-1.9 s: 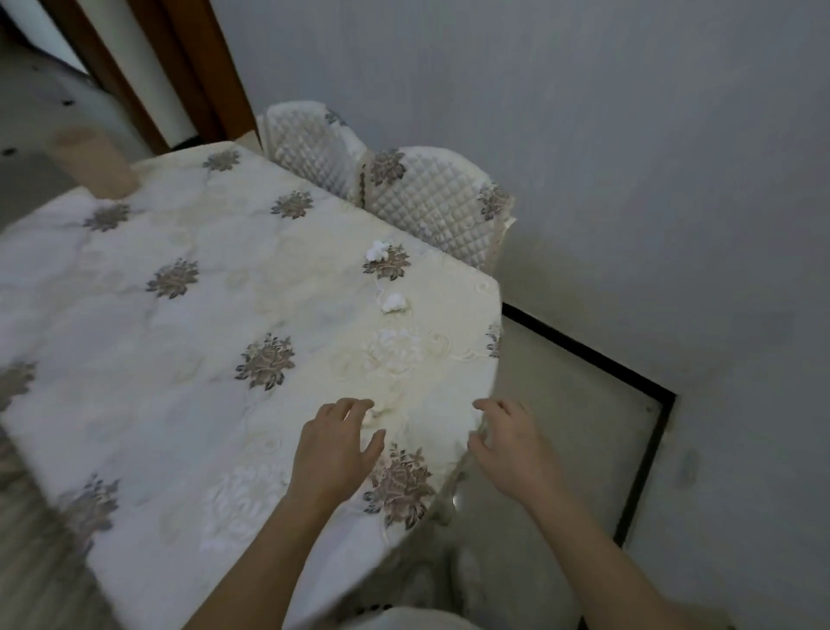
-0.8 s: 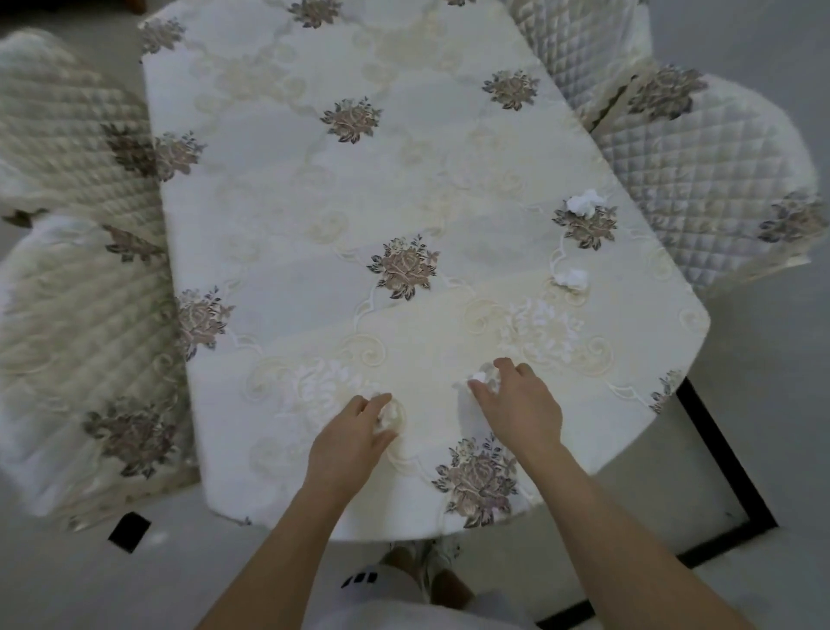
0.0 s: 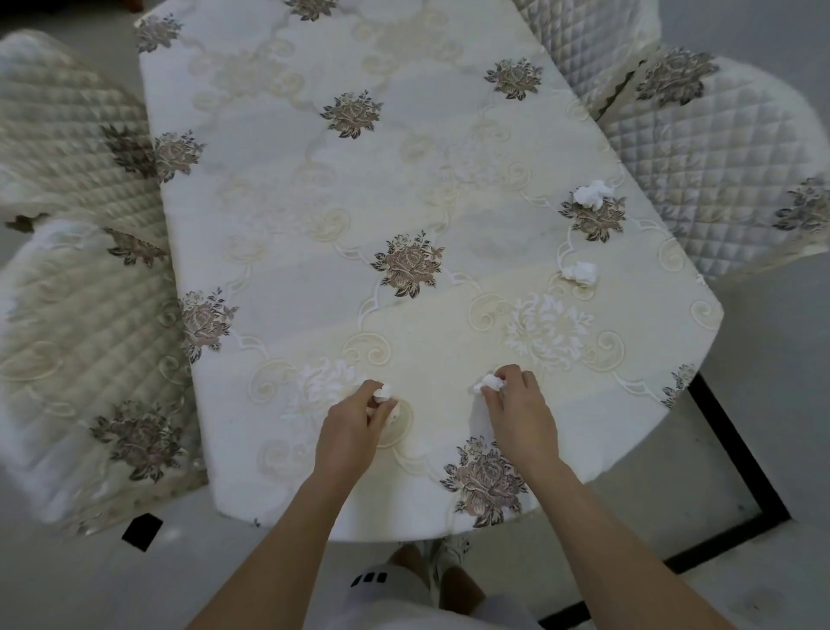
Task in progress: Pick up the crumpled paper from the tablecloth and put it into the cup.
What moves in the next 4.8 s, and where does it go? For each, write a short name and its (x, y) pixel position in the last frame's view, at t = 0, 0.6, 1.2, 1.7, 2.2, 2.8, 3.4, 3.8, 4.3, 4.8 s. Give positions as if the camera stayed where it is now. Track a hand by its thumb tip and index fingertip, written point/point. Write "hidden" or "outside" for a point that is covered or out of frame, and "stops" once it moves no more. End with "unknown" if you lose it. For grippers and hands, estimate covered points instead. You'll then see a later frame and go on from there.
crumpled white paper ball: (384, 396) (395, 379) (149, 589) outside outside outside outside outside outside outside
crumpled white paper ball: (490, 383) (536, 356) (342, 396) (72, 479) outside outside outside outside outside outside
left hand: (389, 402)/(388, 396) (410, 382)/(402, 403) (186, 554)/(174, 578) outside outside outside outside outside outside outside
right hand: (488, 388)/(496, 381) (536, 369)/(538, 368) (306, 441)/(317, 440) outside outside outside outside outside outside outside

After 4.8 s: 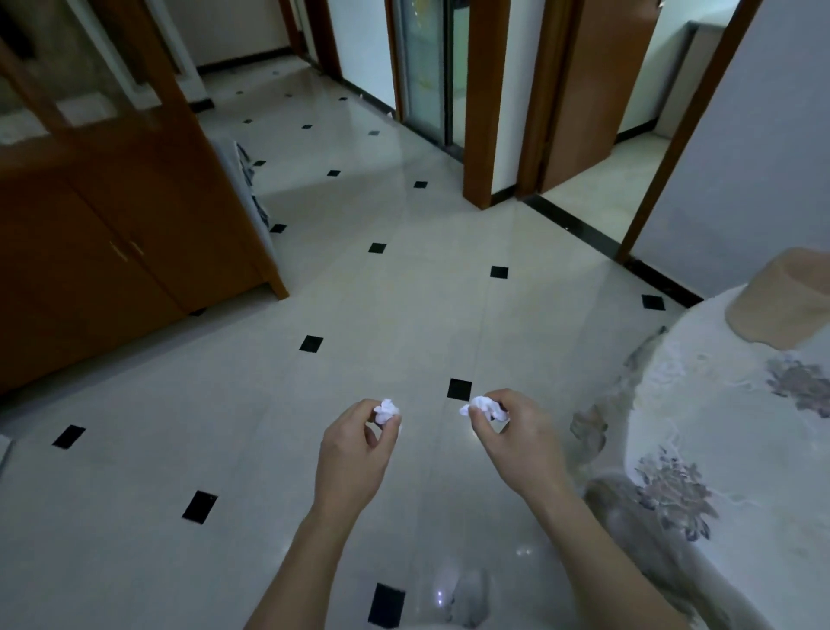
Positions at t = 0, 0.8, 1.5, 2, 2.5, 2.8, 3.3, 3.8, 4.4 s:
crumpled white paper ball: (385, 413) (453, 229) (563, 169) (740, 176) outside outside hidden hidden hidden
crumpled white paper ball: (486, 410) (521, 241) (616, 201) (783, 216) outside outside hidden hidden hidden
left hand: (392, 417)/(386, 438) (456, 229)/(450, 242) (564, 172)/(557, 177) (738, 179)/(722, 182) outside outside outside outside (801, 141)/(816, 136)
right hand: (480, 410)/(489, 429) (514, 241)/(513, 249) (611, 200)/(610, 208) (775, 216)/(773, 223) outside outside outside outside (828, 164)/outside

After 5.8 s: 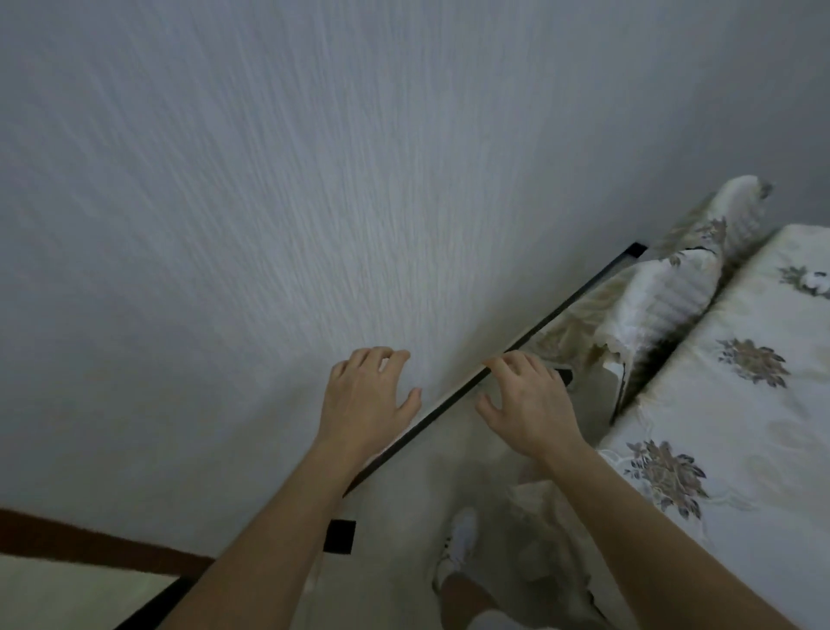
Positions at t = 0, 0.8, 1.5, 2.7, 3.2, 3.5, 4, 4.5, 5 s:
crumpled white paper ball: (817, 279) (817, 279) (817, 279) (817, 279) (817, 279) (817, 279) (821, 284) (812, 289) outside
left hand: (415, 392)/(401, 360) (532, 235)/(528, 221) (625, 177)/(624, 172) (783, 151)/(792, 148) outside outside outside outside outside
right hand: (484, 397)/(489, 368) (577, 256)/(586, 246) (651, 204)/(661, 204) (787, 191)/(805, 191) outside outside (803, 268)/outside (804, 278)/(820, 288) outside

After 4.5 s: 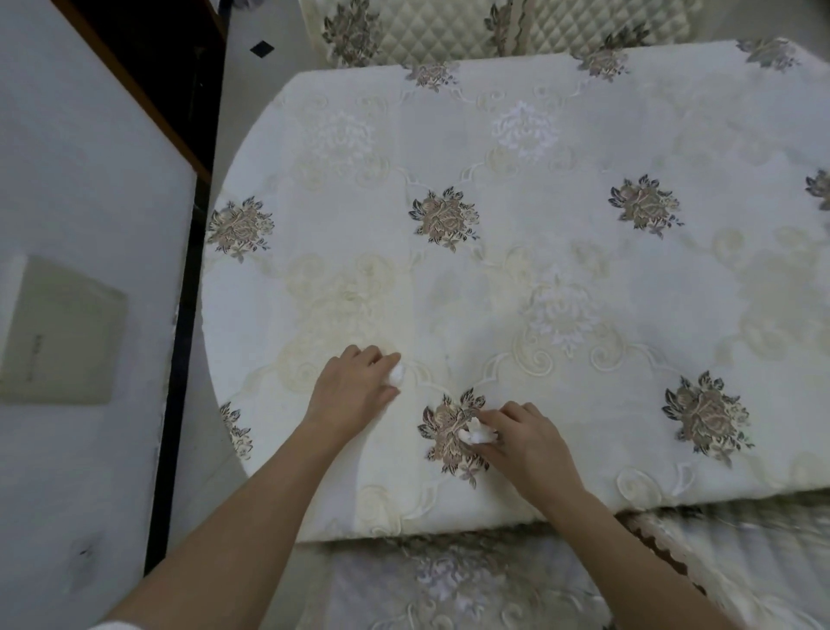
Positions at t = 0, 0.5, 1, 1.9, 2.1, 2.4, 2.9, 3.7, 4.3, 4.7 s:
crumpled white paper ball: (394, 374) (393, 367) (406, 372) (698, 458) (819, 533) outside outside outside outside outside
crumpled white paper ball: (477, 433) (501, 407) (524, 361) outside outside outside outside outside outside outside
left hand: (395, 388)/(394, 359) (403, 373)/(396, 379) (427, 393)/(418, 390) (763, 519)/(729, 498) outside outside outside outside outside outside
right hand: (475, 454)/(480, 426) (496, 418)/(508, 414) (521, 376)/(535, 394) outside outside outside outside outside outside outside

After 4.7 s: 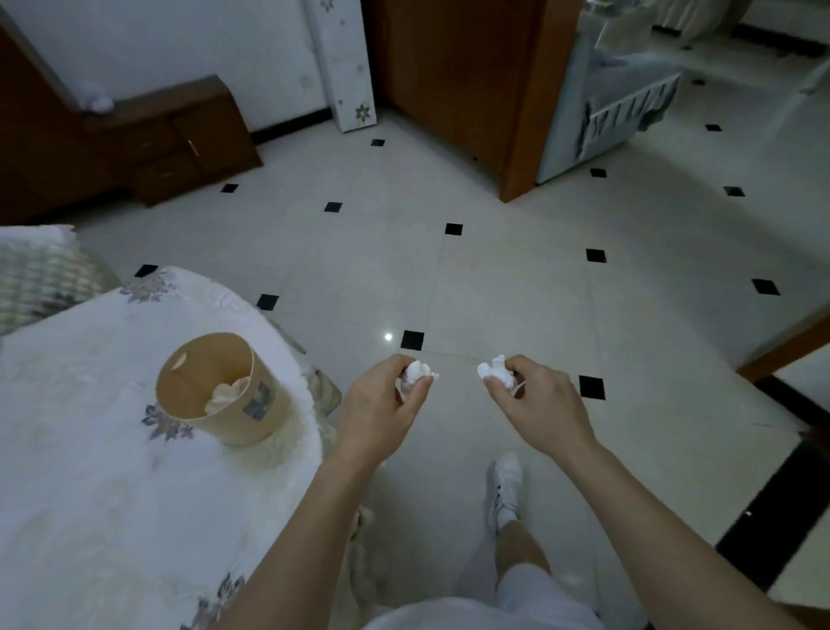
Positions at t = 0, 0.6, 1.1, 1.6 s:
crumpled white paper ball: (418, 374) (371, 246) (212, 337) (150, 364)
crumpled white paper ball: (497, 372) (424, 223) (254, 282) (167, 321)
left hand: (427, 377)/(421, 378) (380, 245)/(378, 251) (219, 328)/(216, 338) (164, 355)/(147, 362)
right hand: (487, 372)/(507, 393) (419, 224)/(442, 234) (252, 289)/(263, 286) (168, 321)/(168, 316)

